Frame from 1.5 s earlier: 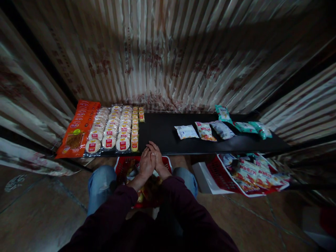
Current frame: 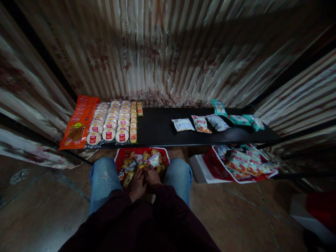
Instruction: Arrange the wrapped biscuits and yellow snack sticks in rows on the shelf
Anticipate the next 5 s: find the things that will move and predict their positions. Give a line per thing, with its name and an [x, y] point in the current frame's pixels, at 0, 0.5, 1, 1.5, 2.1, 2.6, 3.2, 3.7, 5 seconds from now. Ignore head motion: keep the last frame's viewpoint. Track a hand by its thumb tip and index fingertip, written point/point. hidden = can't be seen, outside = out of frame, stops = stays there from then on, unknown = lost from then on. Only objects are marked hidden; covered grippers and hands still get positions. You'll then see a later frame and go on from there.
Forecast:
small yellow wrapped snack with red label: hidden hidden hidden [142, 171] [142, 171] [144, 170] [147, 164] [148, 162] [149, 158]
left hand: [143, 183]/[146, 174] [140, 181]/[144, 179] [140, 182]/[143, 176] [140, 172]/[141, 165] [140, 166]/[141, 163] [141, 167]/[139, 168] [146, 165]/[144, 166] [147, 164]/[145, 165] [147, 160]/[148, 160]
right hand: [146, 173]/[143, 172] [151, 170]/[149, 168] [148, 176]/[146, 175] [144, 172]/[143, 164] [145, 172]/[145, 164] [147, 167]/[148, 160] [151, 164]/[151, 160] stops

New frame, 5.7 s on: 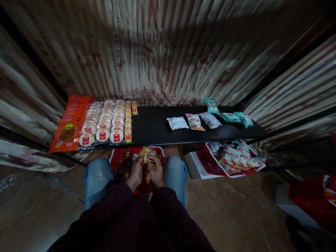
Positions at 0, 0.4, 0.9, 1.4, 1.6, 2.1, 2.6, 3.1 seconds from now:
small yellow wrapped snack with red label: [145, 154] [147, 153] [148, 152] [147, 147] [147, 144] [146, 135] [144, 128] [142, 122]
left hand: [144, 157]/[143, 158] [145, 158]/[144, 156] [144, 159]/[145, 155] [144, 156]/[144, 152] [143, 152]/[144, 149] [143, 146]/[144, 140] [142, 136]/[144, 131] [143, 128]/[144, 126]

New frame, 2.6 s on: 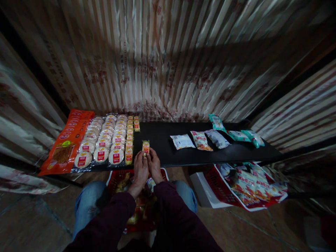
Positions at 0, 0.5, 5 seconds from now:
small yellow wrapped snack with red label: [146, 148] [144, 141] hidden
left hand: [144, 158]/[145, 152] [145, 148]/[145, 145] unknown
right hand: [147, 154]/[147, 148] [146, 147]/[146, 142] [140, 131]/[140, 126]

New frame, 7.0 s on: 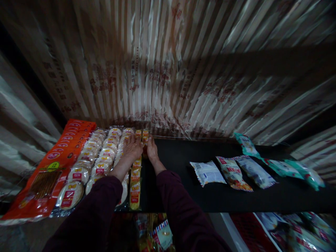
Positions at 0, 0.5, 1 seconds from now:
left hand: [141, 143]/[139, 137] [140, 143]/[138, 137] [139, 157]/[137, 147]
right hand: [150, 137]/[149, 135] [150, 137]/[150, 135] [155, 151]/[154, 147]

